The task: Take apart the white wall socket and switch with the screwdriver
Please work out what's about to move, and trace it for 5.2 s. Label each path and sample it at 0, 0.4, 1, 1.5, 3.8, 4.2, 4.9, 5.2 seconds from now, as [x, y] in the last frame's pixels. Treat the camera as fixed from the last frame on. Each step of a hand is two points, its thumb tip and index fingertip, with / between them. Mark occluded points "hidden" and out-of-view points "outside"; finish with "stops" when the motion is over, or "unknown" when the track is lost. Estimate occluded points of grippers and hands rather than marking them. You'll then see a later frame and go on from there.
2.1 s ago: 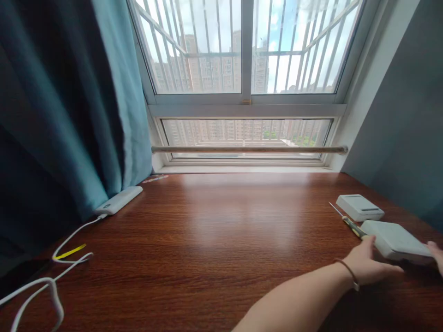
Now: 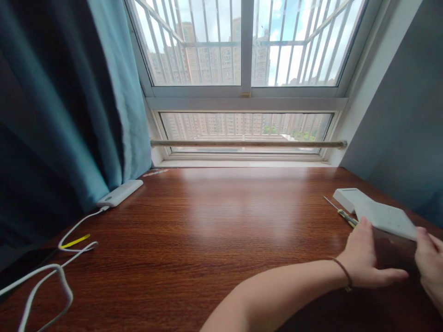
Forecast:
white wall socket: [388, 231] [289, 209] [249, 218] [249, 219] stops
yellow and black screwdriver: [345, 217] [345, 217] [345, 217] [345, 217] [345, 217] [345, 217] [312, 203] [300, 198]
white socket cover frame: [386, 219] [288, 203] [251, 213] [251, 215] stops
left hand: [424, 292]/[371, 219] [292, 247]/[274, 207] [242, 246]/[243, 217] [241, 242]/[244, 215] [253, 233]/[245, 198] [253, 232]/[248, 203] stops

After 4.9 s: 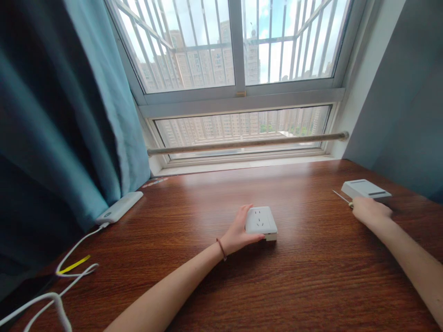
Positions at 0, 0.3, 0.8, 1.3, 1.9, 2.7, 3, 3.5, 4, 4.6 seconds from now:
yellow and black screwdriver: [324, 200] [310, 195] [300, 211] [299, 213] [298, 209] [300, 210] [318, 195] [319, 200] [320, 204] [320, 205]
white socket cover frame: [261, 219] [263, 219] [263, 218] [264, 218] [258, 212] [288, 214] [311, 202] [315, 208] [312, 213] [313, 213]
left hand: [264, 239]/[256, 206] [264, 238]/[257, 207] [264, 239]/[257, 206] [265, 237]/[258, 206] [260, 226]/[249, 200] [269, 254]/[261, 209] [257, 242]/[254, 206] [262, 247]/[258, 212] stops

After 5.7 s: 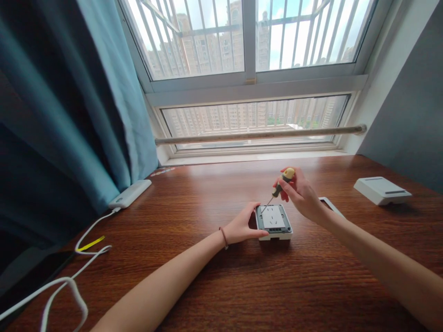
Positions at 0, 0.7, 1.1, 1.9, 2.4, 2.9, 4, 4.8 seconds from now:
yellow and black screwdriver: [279, 188] [275, 193] [273, 193] [270, 192] [270, 193] [270, 192] [262, 192] [249, 188]
left hand: [268, 237]/[265, 205] [269, 237]/[266, 206] [269, 238]/[266, 206] [269, 238]/[266, 206] [270, 238]/[267, 206] [269, 239]/[267, 205] [271, 195]/[270, 184] [258, 184]/[258, 174]
right hand: [279, 179]/[281, 175] [276, 190]/[276, 178] [274, 193]/[274, 169] [278, 190]/[272, 173] [278, 189]/[271, 173] [275, 189]/[272, 172] [276, 240]/[265, 205] [276, 241]/[265, 206]

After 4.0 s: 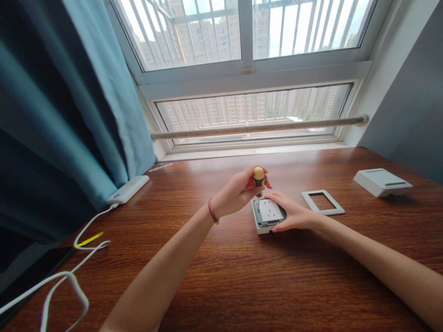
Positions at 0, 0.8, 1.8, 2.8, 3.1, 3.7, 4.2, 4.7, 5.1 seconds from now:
yellow and black screwdriver: [259, 184] [246, 181] [247, 182] [254, 184] [250, 180] [249, 179] [251, 179] [247, 180] [252, 179]
left hand: [268, 188]/[267, 177] [255, 177]/[255, 167] [267, 185]/[259, 178] [273, 192]/[263, 183] [264, 184]/[258, 168] [264, 185]/[254, 179] [258, 183]/[258, 169] [265, 187]/[259, 172] [258, 186]/[260, 171]

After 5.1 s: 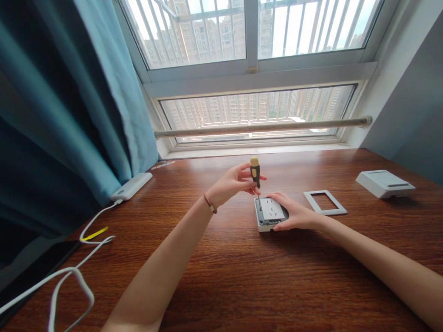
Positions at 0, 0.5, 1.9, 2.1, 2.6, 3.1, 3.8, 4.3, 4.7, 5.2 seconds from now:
yellow and black screwdriver: [256, 177] [246, 179] [252, 174] [253, 175] [252, 174] [251, 175] [256, 175] [254, 177] [258, 176] [253, 175]
left hand: [262, 184]/[263, 170] [267, 185]/[262, 173] [263, 183]/[254, 175] [266, 181]/[255, 176] [260, 184]/[258, 175] [265, 183]/[256, 180] [264, 186]/[260, 179] stops

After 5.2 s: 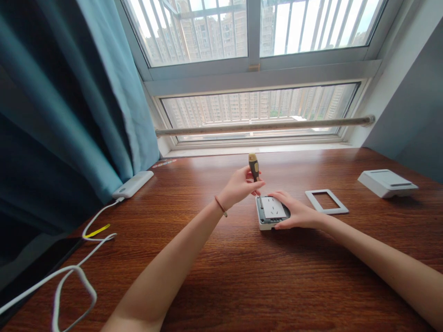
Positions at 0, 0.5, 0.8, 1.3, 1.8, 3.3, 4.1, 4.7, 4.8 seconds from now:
yellow and black screwdriver: [255, 173] [255, 175] [257, 180] [292, 194] [297, 205] stops
small metal screw: hidden hidden hidden hidden hidden [262, 205] [231, 185] [202, 191] [203, 190]
left hand: [266, 184]/[263, 176] [270, 181]/[258, 176] [272, 183]/[267, 185] [282, 198]/[278, 207] [258, 207]/[257, 207] [261, 205]/[261, 208] [230, 182]/[229, 184] [201, 187]/[201, 189] [202, 187]/[202, 189]
right hand: [277, 231]/[267, 197] [276, 230]/[267, 197] [281, 226]/[268, 193] [293, 181]/[290, 189] [287, 189]/[288, 195] [284, 192]/[290, 202] stops

